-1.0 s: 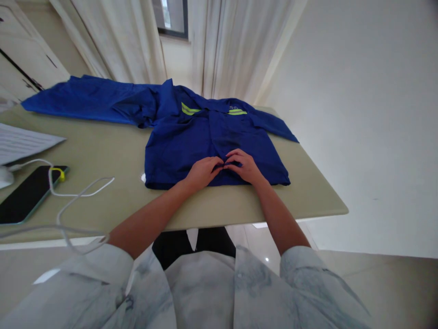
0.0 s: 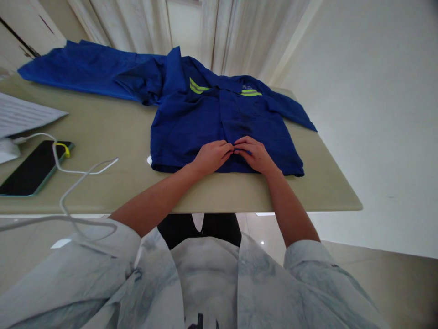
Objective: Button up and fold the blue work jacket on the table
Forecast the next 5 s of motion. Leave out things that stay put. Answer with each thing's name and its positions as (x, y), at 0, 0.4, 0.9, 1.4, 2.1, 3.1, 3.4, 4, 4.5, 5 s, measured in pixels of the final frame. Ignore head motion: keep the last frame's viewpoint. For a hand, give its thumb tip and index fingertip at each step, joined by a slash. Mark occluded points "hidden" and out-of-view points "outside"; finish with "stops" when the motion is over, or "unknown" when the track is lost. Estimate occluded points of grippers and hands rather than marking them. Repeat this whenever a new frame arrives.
right hand: (235, 151)/(230, 150) (234, 154)/(232, 151) (238, 151)/(234, 152) (235, 154)/(234, 152) (236, 153)/(236, 151) (241, 150)/(243, 150) stops

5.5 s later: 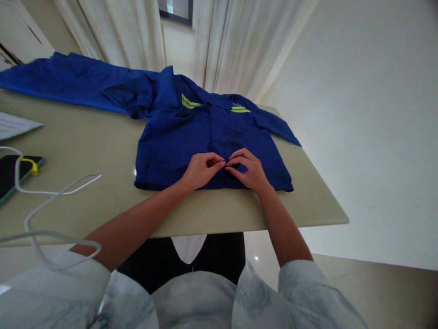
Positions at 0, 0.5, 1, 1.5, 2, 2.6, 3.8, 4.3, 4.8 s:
left hand: (226, 163)/(225, 164) (220, 182)/(219, 173) (221, 172)/(220, 172) (218, 171)/(216, 173) (216, 169)/(215, 174) (221, 170)/(226, 167) (227, 175)/(221, 172) (228, 179)/(225, 181) (231, 182)/(229, 184)
right hand: (227, 167)/(227, 166) (232, 164)/(233, 163) (229, 168)/(228, 167) (228, 171)/(226, 170) (225, 171)/(223, 175) (231, 168)/(227, 162) (228, 168)/(230, 170) (231, 173)/(235, 175) (236, 177)/(242, 180)

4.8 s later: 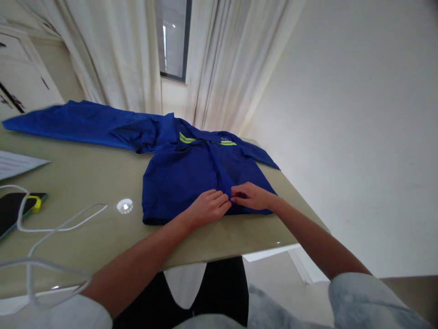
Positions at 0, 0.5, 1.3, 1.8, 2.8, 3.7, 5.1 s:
blue work jacket with yellow stripes: (209, 170) (208, 171) (207, 172) (207, 172) (207, 173) (209, 175) (215, 177)
left hand: (228, 205)/(226, 207) (228, 211)/(228, 213) (229, 206)/(226, 206) (236, 220)/(225, 219) (232, 193)/(228, 214) (228, 217)/(235, 225) (240, 216)/(241, 219)
right hand: (232, 201)/(237, 203) (235, 204)/(239, 208) (231, 201)/(235, 205) (234, 194)/(237, 199) (233, 196)/(234, 201) (230, 214)/(230, 217) (235, 212)/(238, 215)

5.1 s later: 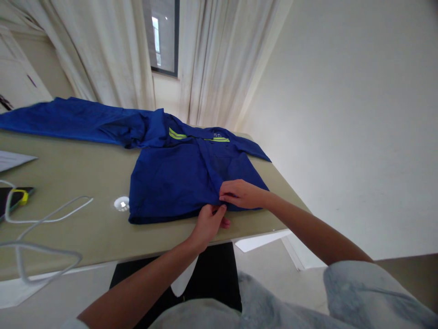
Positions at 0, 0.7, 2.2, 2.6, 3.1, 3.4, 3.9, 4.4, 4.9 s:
left hand: (226, 204)/(227, 207) (225, 197)/(228, 206) (207, 175)/(209, 186) (205, 172)/(204, 188) (199, 171)/(197, 185) (202, 170)/(198, 185) stops
right hand: (220, 200)/(223, 203) (221, 197)/(223, 200) (211, 172)/(211, 176) (207, 179)/(210, 176) (207, 181)/(205, 180) stops

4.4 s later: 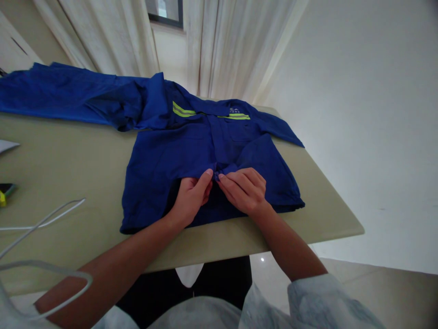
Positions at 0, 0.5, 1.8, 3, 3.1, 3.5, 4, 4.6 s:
left hand: (214, 169)/(207, 189) (218, 171)/(208, 189) (217, 173)/(216, 190) (216, 169)/(211, 191) (215, 169)/(210, 189) (236, 206)/(226, 215) (212, 175)/(214, 173) (217, 178)/(217, 176)
right hand: (221, 182)/(215, 182) (219, 180)/(216, 183) (222, 173)/(225, 176) (215, 188)/(221, 175) (217, 186)/(222, 177) (227, 171)/(223, 170) (224, 174)/(221, 174) (222, 178)/(219, 175)

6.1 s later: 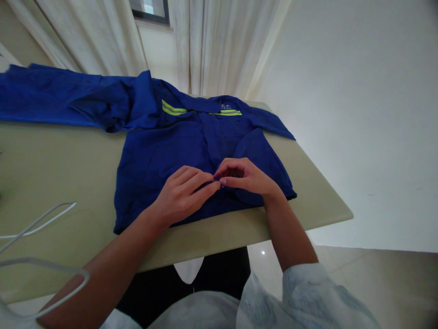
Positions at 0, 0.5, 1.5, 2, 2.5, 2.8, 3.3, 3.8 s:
blue work jacket with yellow stripes: (204, 151) (204, 150) (204, 153) (208, 182) (203, 183) (206, 182) (201, 176) (197, 168)
left hand: (211, 188)/(219, 188) (215, 193)/(221, 194) (220, 197)/(225, 198) (248, 264)/(248, 263) (245, 277)/(246, 258) (163, 143)/(163, 136) (100, 120)/(96, 125) (171, 38)/(176, 51)
right hand: (220, 183)/(217, 180) (220, 187)/(221, 185) (221, 190)/(226, 188) (224, 159)/(224, 160) (212, 124)/(212, 125) (212, 127)/(215, 115) (202, 123)/(208, 109) (176, 88)/(189, 73)

